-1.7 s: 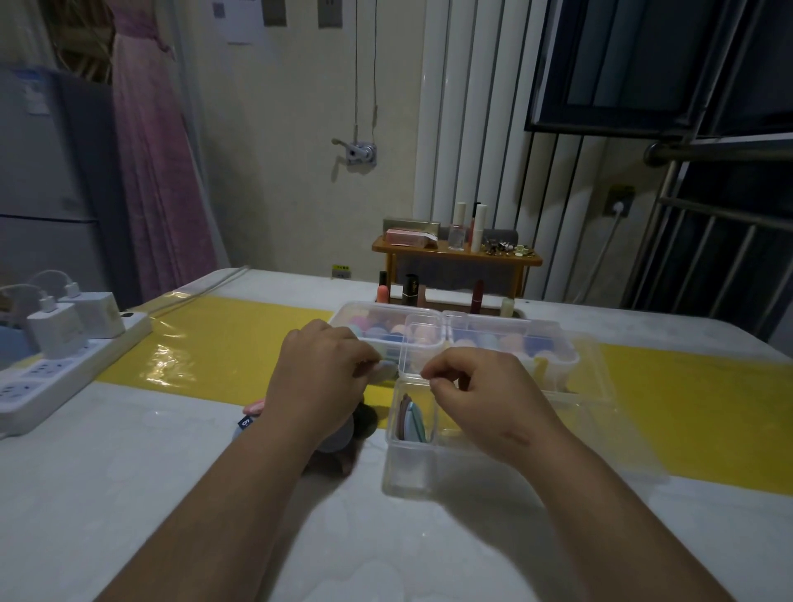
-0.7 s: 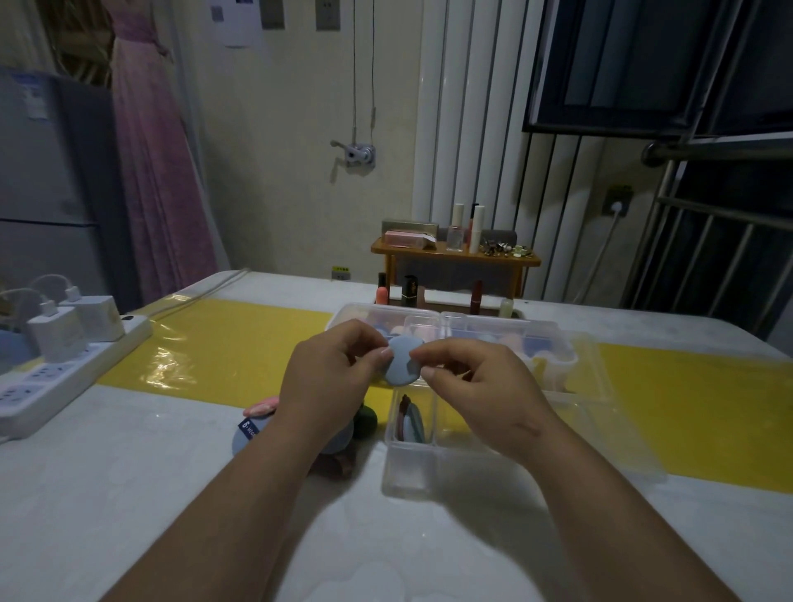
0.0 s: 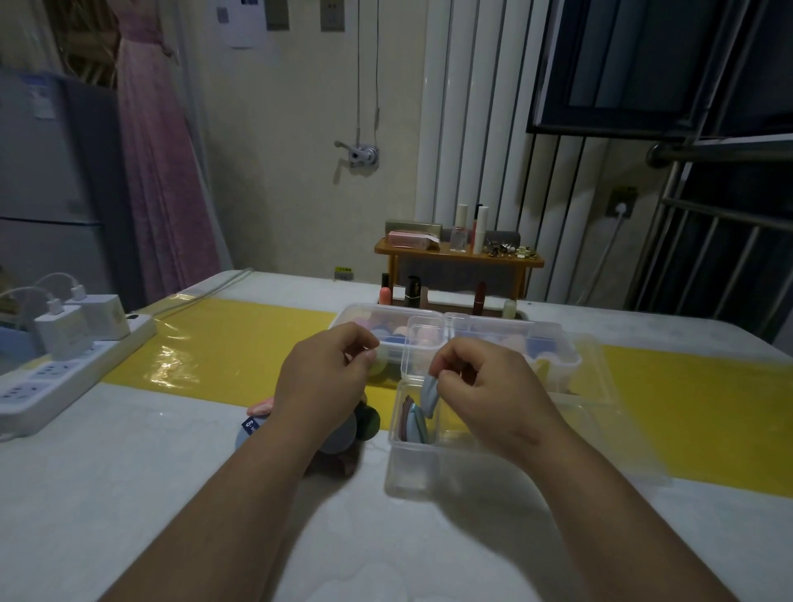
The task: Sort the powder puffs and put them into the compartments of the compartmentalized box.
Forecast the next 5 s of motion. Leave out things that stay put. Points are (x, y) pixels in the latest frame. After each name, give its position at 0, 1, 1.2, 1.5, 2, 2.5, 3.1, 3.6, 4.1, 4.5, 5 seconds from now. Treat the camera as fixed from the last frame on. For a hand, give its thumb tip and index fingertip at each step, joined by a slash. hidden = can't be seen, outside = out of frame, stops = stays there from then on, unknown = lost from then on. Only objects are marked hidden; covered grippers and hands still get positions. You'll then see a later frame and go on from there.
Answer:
light blue teardrop powder puff: (430, 395) (425, 422) (425, 423) (423, 417) stops
light blue teardrop powder puff: (339, 434) (339, 434) (339, 434) (339, 434) (342, 432) (370, 370) (402, 354) (466, 371) (455, 422) (444, 421) (443, 425)
left hand: (370, 346)/(377, 345) (352, 382)/(377, 383) (340, 401)/(375, 404) (337, 419)/(362, 418) (340, 414)/(360, 407) (353, 377)/(357, 368) (375, 366)/(381, 360) (388, 371)/(396, 373) (399, 389)/(412, 391) (395, 386)/(408, 390) (344, 358)/(364, 351)
right hand: (441, 372)/(427, 377) (417, 398)/(413, 390) (417, 396)/(408, 397) (430, 383)/(412, 381) (444, 371)/(424, 368) (446, 365)/(430, 360) (434, 361)/(411, 346) (475, 350)/(465, 354) (448, 392)/(437, 399) (441, 405)/(437, 392) (437, 388)/(430, 392)

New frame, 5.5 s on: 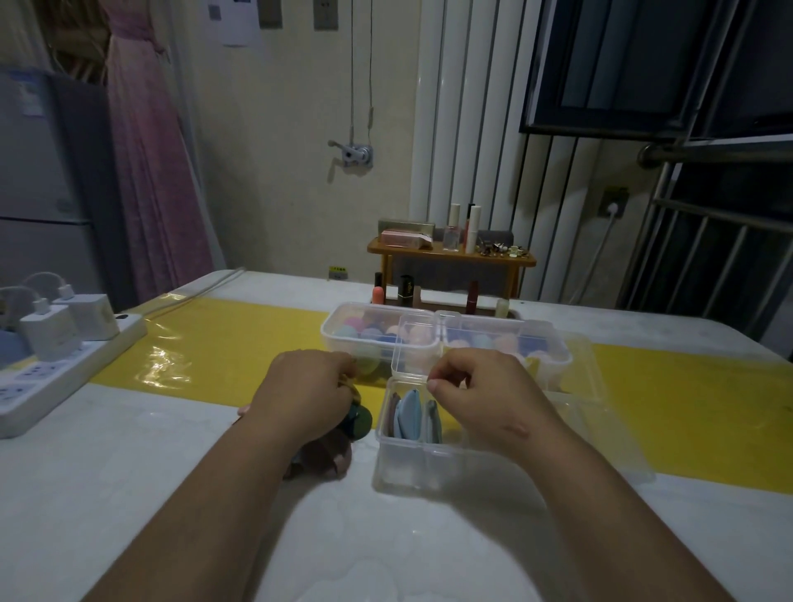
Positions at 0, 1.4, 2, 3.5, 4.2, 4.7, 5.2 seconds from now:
olive powder puff with turquoise ribbon: hidden (400, 346) (458, 373) (447, 425) stops
dark green powder puff: hidden hidden hidden hidden (365, 381) (377, 358) (403, 350)
left hand: (340, 381)/(358, 360) (382, 353)/(387, 346) (380, 352)/(391, 345) (342, 395)/(365, 380) (354, 362)/(358, 353) (355, 352)/(363, 349) (380, 353)/(383, 346)
right hand: (427, 375)/(420, 380) (432, 355)/(418, 338) (468, 344)/(460, 351) (444, 402)/(425, 398) (442, 365)/(431, 367) (443, 358)/(431, 354) (433, 356)/(421, 341)

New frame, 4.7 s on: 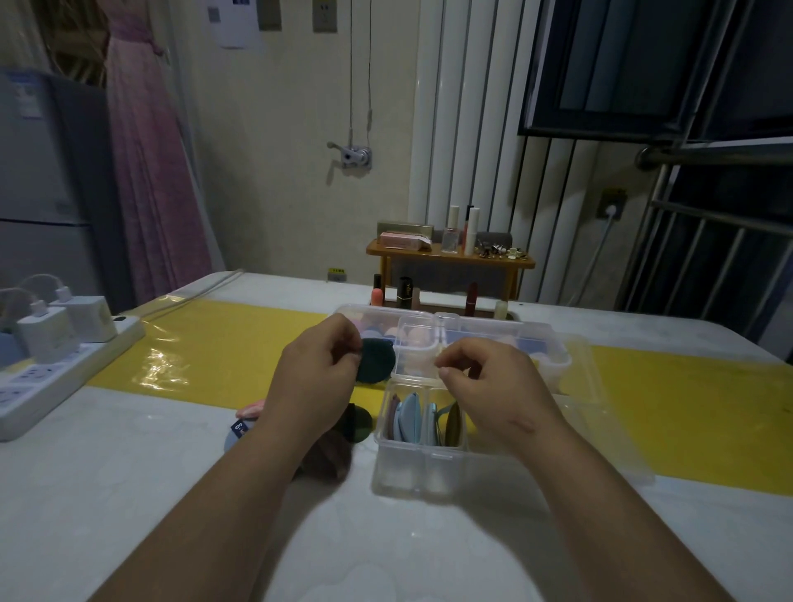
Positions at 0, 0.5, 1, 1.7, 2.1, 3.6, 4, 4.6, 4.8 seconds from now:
dark green powder puff: (375, 360) (402, 352) (454, 348) (448, 402) (444, 423) (437, 419) stops
mauve powder puff: hidden hidden (306, 383) (306, 383) (306, 383) hidden hidden (351, 345) (372, 348)
left hand: (354, 354)/(361, 351) (378, 355)/(382, 349) (413, 390)/(432, 384) (417, 409)/(448, 417) (409, 411)/(443, 418) (332, 375)/(337, 364) (336, 383)/(328, 387) (348, 333)/(351, 327) (357, 330)/(352, 312)
right hand: (442, 360)/(430, 356) (432, 359)/(420, 343) (467, 336)/(459, 331) (443, 373)/(435, 378) (433, 391)/(430, 387) (442, 365)/(431, 366) (439, 366)/(430, 367) (442, 362)/(433, 365) (444, 360)/(433, 358)

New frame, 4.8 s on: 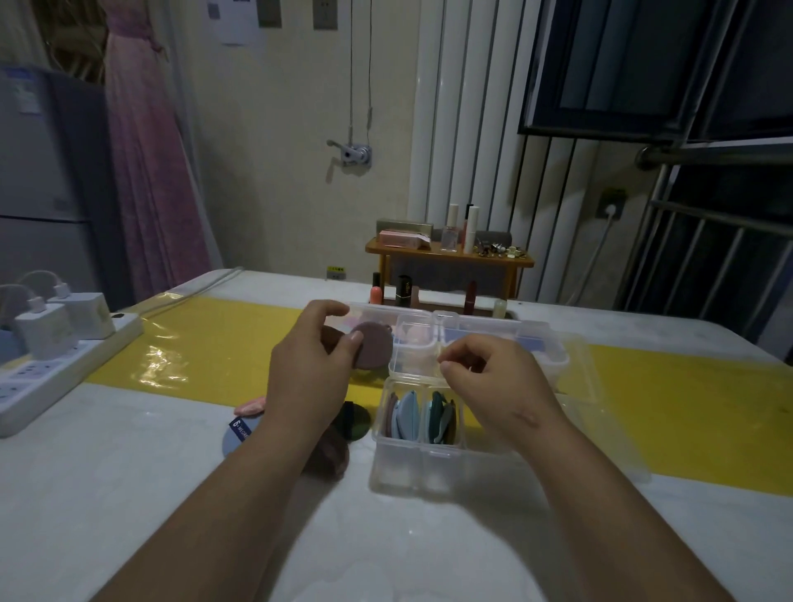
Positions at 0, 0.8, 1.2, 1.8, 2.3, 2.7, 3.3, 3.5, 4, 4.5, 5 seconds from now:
mauve powder puff: (370, 345) (459, 364) (486, 414) (464, 426) stops
dusty pink triangular powder puff: hidden (300, 387) (300, 387) hidden hidden hidden (353, 350) (366, 344) (406, 347) (436, 356) (483, 405)
left hand: (355, 327)/(351, 309) (401, 371)/(413, 365) (391, 373)/(404, 370) (365, 359)/(383, 356) (333, 372)/(335, 360) (331, 372)/(319, 369) (350, 329)/(341, 333) (351, 333)/(347, 340) (376, 351)/(384, 349) (398, 364)/(403, 359) (383, 370)/(391, 370)
right hand: (442, 358)/(431, 356) (473, 343)/(459, 350) (470, 371)/(469, 393) (462, 392)/(451, 398) (454, 377)/(448, 382) (449, 377)/(442, 381) (448, 374)/(439, 376) (448, 371)/(439, 375) (447, 357)/(435, 350) (450, 350)/(438, 345) (472, 373)/(469, 386)

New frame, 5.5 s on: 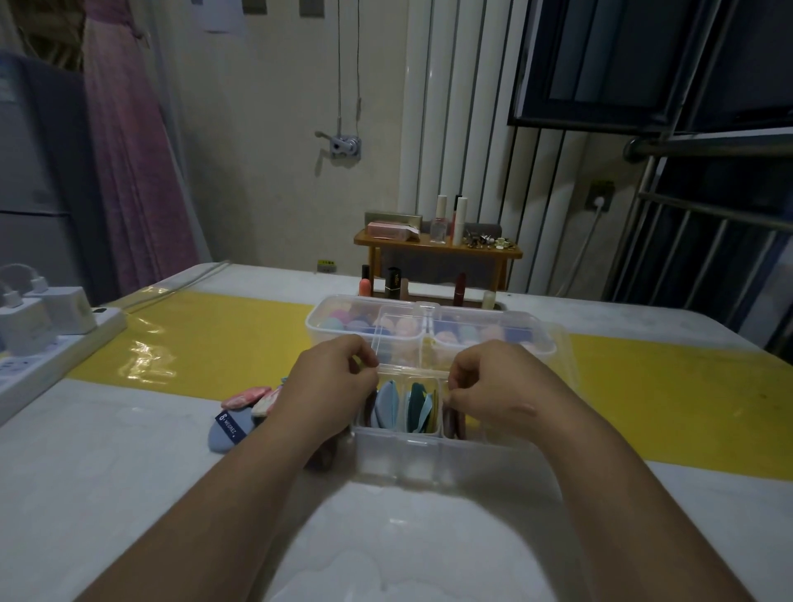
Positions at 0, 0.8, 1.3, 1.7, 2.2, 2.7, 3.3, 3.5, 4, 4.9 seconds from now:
round blue powder puff: hidden hidden hidden hidden (330, 337) (364, 330) (405, 328) (411, 335) (458, 353) (483, 406)
left hand: (372, 363)/(379, 361) (313, 358)/(335, 348) (318, 372)/(308, 369) (312, 374)/(310, 376) (312, 331)/(318, 314) (331, 345)/(350, 334) (376, 341)/(391, 333) (381, 347)/(396, 336) (408, 366)/(416, 367) (451, 428)/(453, 407)
right hand: (448, 390)/(443, 396) (441, 367)/(429, 367) (426, 367)/(416, 369) (426, 366)/(416, 368) (435, 352)/(423, 354) (434, 350)/(425, 349) (433, 341)/(426, 330) (428, 339)/(424, 331) (470, 328)/(454, 330) (456, 367)/(450, 376)

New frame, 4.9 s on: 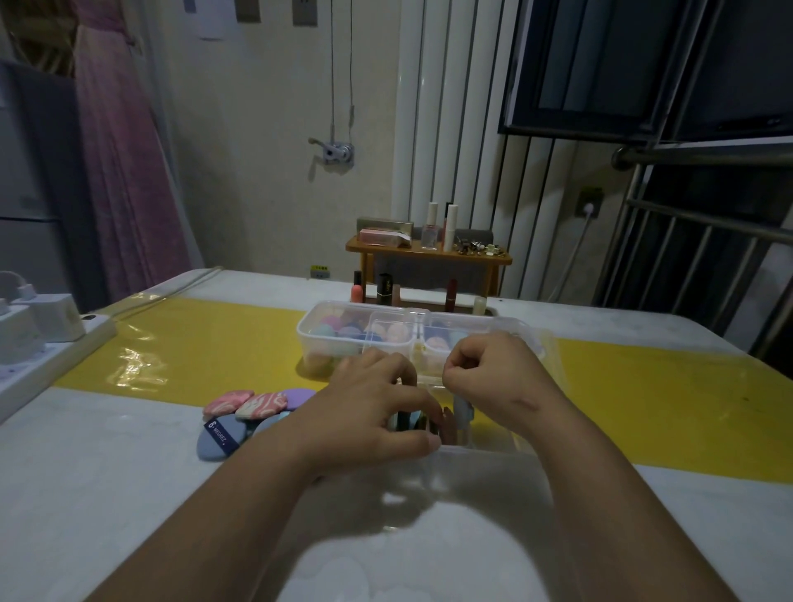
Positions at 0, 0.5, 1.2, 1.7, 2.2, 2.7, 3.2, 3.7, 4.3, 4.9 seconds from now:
round blue powder puff: (463, 412) (460, 427) (435, 424) stops
purple powder puff: (297, 398) (297, 398) hidden hidden hidden hidden (303, 393) (316, 367) (334, 329) (391, 346)
left hand: (440, 434)/(443, 412) (432, 420)/(445, 412) (359, 373)/(379, 369) (353, 369)/(364, 362) (333, 370)/(343, 368) (308, 377)/(306, 361) (314, 385)/(301, 372) (312, 347)/(303, 356) (315, 316)/(323, 317) (362, 338)/(368, 333)
right hand: (446, 373)/(439, 382) (432, 385)/(434, 394) (454, 384)/(439, 382) (451, 362)/(438, 363) (442, 366)/(431, 368) (441, 369)/(429, 372) (440, 371)/(427, 372) (440, 370)/(428, 372) (439, 366)/(425, 364) (422, 339)/(419, 340)

